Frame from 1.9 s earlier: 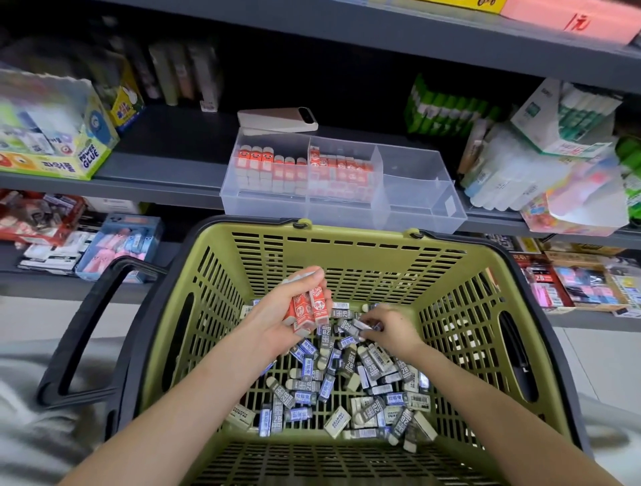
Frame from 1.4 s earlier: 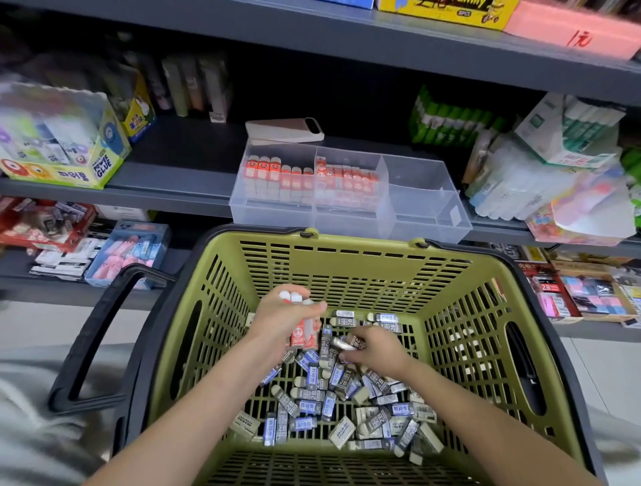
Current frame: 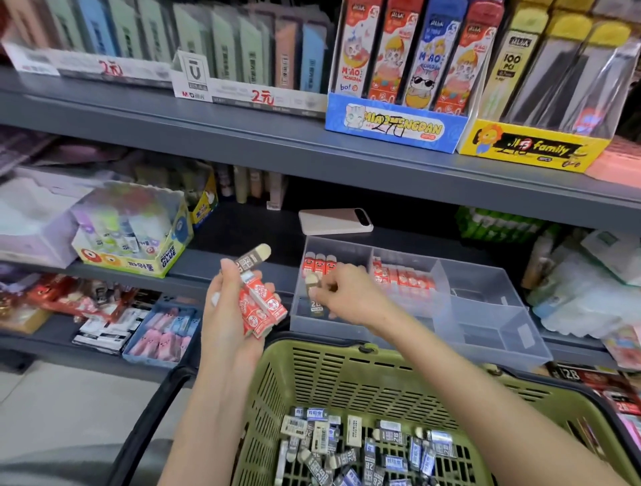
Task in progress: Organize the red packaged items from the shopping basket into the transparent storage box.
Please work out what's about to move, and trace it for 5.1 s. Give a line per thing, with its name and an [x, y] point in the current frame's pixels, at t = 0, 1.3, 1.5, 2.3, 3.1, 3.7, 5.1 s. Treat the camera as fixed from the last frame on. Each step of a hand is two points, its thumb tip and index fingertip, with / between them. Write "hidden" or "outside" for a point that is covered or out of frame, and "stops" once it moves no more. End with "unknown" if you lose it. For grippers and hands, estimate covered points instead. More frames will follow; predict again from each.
bunch of red erasers: [258, 306] [266, 316] [264, 315] [264, 318] [287, 321] [289, 319] [301, 322]
brown eraser: [314, 295] [305, 311] stops
brown eraser: [251, 259] [335, 303] [321, 312] hidden hidden hidden hidden
red eraser: hidden hidden hidden [279, 304] [389, 271] hidden hidden
red eraser: hidden hidden hidden hidden hidden [298, 320] [380, 272]
left hand: [226, 261]/[245, 262] [261, 282]/[264, 276] [263, 289]/[258, 276] [267, 284]/[259, 274] [293, 287]/[288, 274] [280, 277]/[284, 272] [298, 286]/[304, 280]
right hand: [313, 288]/[332, 303] [338, 282]/[338, 286] [321, 300]/[315, 294] [269, 307]/[281, 320] [397, 272]/[411, 275] [295, 325]/[312, 332] [372, 265]/[382, 289]

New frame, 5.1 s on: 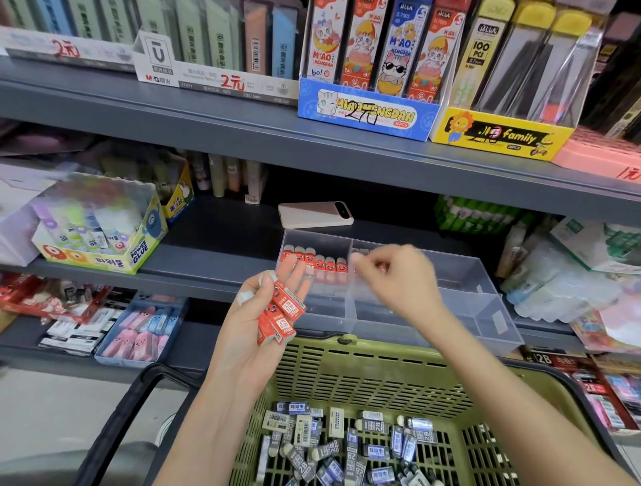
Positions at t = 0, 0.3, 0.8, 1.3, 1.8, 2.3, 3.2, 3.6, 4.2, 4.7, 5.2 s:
bunch of red erasers: [277, 315] [278, 324] [262, 323] [259, 322] [280, 331] [271, 330] [270, 296] [297, 304] [343, 263] hidden hidden
red eraser: hidden [290, 303] [328, 260] [320, 263] hidden hidden hidden hidden hidden hidden hidden
red eraser: hidden hidden hidden hidden [285, 338] [394, 264] [329, 263] hidden hidden hidden hidden
left hand: [274, 278]/[280, 272] [285, 283]/[292, 278] [264, 280]/[268, 269] [257, 275]/[264, 265] [297, 284]/[305, 271] [270, 276]/[286, 285] [263, 273]/[271, 264] [293, 282]/[294, 279] [343, 286]/[342, 255] [336, 277]/[334, 259] [314, 348]/[312, 347]
right hand: [349, 255]/[360, 280] [285, 309]/[289, 309] [332, 254]/[339, 253] [320, 249]/[329, 266] [280, 325]/[288, 334] [395, 267]/[395, 279] [330, 256]/[344, 277] [293, 278]/[288, 276] [335, 239]/[341, 236] [344, 253]/[342, 246] [372, 435]/[375, 434]

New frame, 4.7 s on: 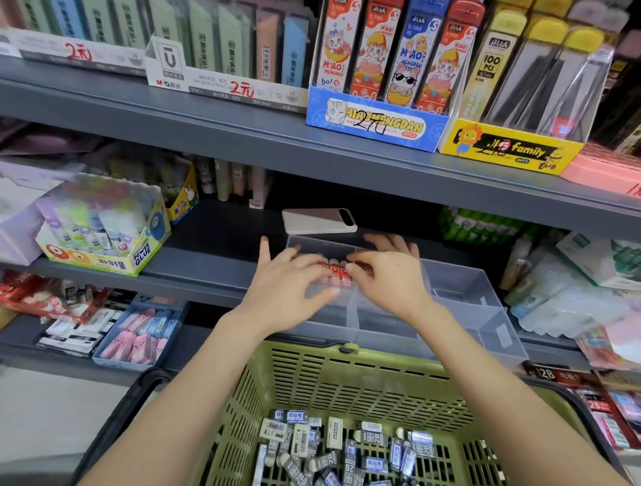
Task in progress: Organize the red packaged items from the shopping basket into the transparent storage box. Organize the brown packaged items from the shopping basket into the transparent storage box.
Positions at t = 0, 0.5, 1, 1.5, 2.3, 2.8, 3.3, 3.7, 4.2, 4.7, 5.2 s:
bunch of brown erasers: hidden hidden hidden hidden [361, 469] outside outside outside outside [366, 472] [286, 354]
brown eraser: hidden hidden hidden hidden hidden hidden hidden hidden hidden [424, 467] [358, 350]
left hand: [339, 286]/[337, 267] [316, 359]/[314, 357] [329, 425]/[332, 426] [328, 457]/[315, 446] [389, 452]/[376, 444] outside/[356, 479] [387, 474]/[372, 469] outside/[356, 474] [394, 477]/[375, 473] [409, 464]/[370, 439] [325, 359]/[311, 328]
right hand: [348, 262]/[345, 254] [371, 449]/[374, 448] [341, 460]/[356, 483] outside outside/[357, 465] outside outside outside [391, 483]/[381, 462] [417, 471]/[433, 476] [364, 351]/[364, 339]

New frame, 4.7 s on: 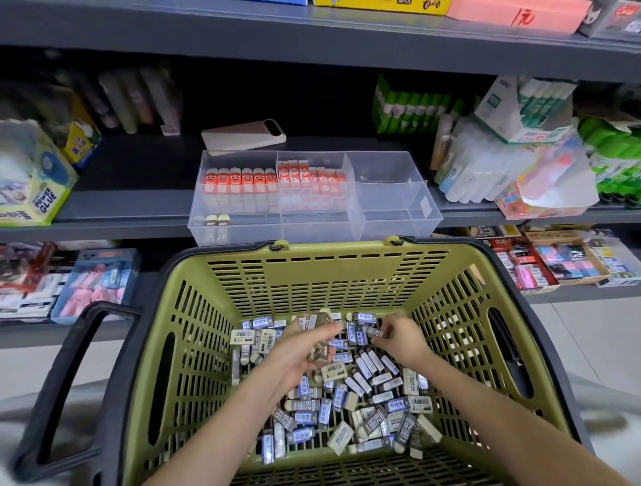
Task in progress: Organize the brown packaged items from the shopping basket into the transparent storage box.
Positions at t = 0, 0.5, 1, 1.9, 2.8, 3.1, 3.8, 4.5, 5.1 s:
bunch of brown erasers: [319, 343] [192, 247] [132, 198] [146, 210] [153, 222] stops
brown eraser: [375, 332] [268, 232] [230, 220] stops
brown eraser: hidden hidden hidden hidden [193, 200] [162, 187] stops
brown eraser: hidden hidden hidden hidden [161, 223] [162, 218] [204, 175] [235, 213] [243, 207]
left hand: [349, 326]/[324, 321] [223, 239]/[219, 223] [160, 174]/[142, 173] [127, 177]/[169, 188] [131, 181]/[173, 195] [144, 193]/[169, 193] [146, 192]/[165, 190] stops
right hand: [372, 338]/[384, 338] [283, 237]/[280, 226] [227, 219]/[249, 214] [193, 180]/[184, 180] [239, 209]/[239, 204] [220, 179]/[215, 181] [187, 173]/[204, 154] [222, 219]/[237, 206] [231, 206]/[247, 193]

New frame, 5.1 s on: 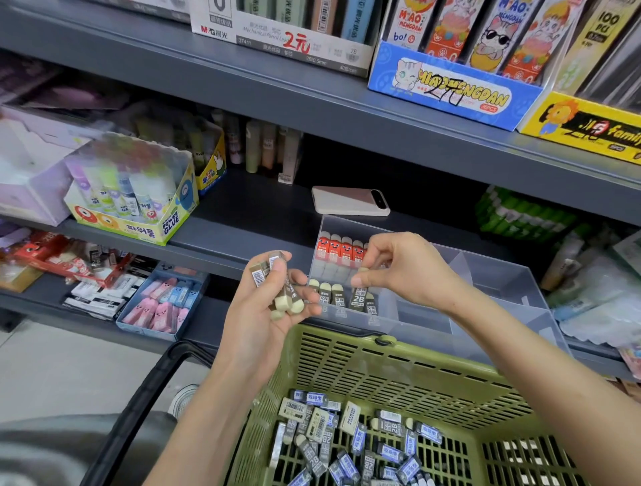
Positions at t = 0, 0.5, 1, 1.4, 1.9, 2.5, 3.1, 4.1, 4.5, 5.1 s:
bunch of brown erasers: [278, 287] [279, 287] [287, 291] [289, 296] [294, 297] [293, 297] [291, 296] [299, 298] [282, 297] [286, 279]
brown eraser: [360, 290] [353, 299] stops
brown eraser: hidden hidden hidden [325, 292] [373, 249] [364, 292] [366, 297] [364, 303] stops
brown eraser: hidden hidden hidden hidden hidden hidden hidden [304, 300] [343, 250] [321, 285]
left hand: [284, 264]/[296, 257] [287, 266]/[296, 258] [293, 263]/[304, 264] [307, 266]/[317, 282] [289, 258]/[305, 273] [287, 257]/[303, 271] [283, 255]/[299, 268] [291, 261]/[311, 274] [268, 257]/[293, 268] [278, 264]/[281, 260]
right hand: [346, 284]/[367, 275] [352, 282]/[357, 290] [337, 264]/[336, 265] [333, 303]/[326, 284] [363, 270]/[367, 255] [355, 299]/[360, 290] [355, 297]/[358, 278] [305, 286]/[306, 274] [340, 233]/[337, 233] [320, 273]/[317, 265]

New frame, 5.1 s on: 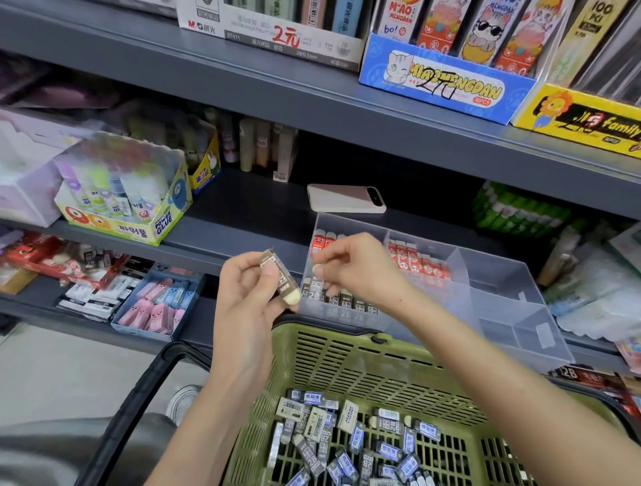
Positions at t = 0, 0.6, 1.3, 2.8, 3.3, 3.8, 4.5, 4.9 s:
bunch of brown erasers: [279, 278] [288, 269] [326, 287] [324, 295] stops
handful of brown 2B erasers: hidden hidden hidden hidden [360, 437] [281, 388] [261, 403] [263, 397]
left hand: [271, 263]/[274, 259] [283, 266]/[265, 257] [303, 282]/[305, 265] [277, 361]/[284, 341] [370, 417]/[342, 380] [318, 375]/[312, 353] [294, 382]/[291, 344] [297, 365]/[297, 352]
right hand: [315, 271]/[312, 264] [318, 270]/[313, 277] [328, 278]/[327, 272] [299, 442]/[320, 417] [345, 444]/[347, 458] [340, 412]/[331, 408] [276, 439]/[304, 412] [290, 445]/[310, 422]

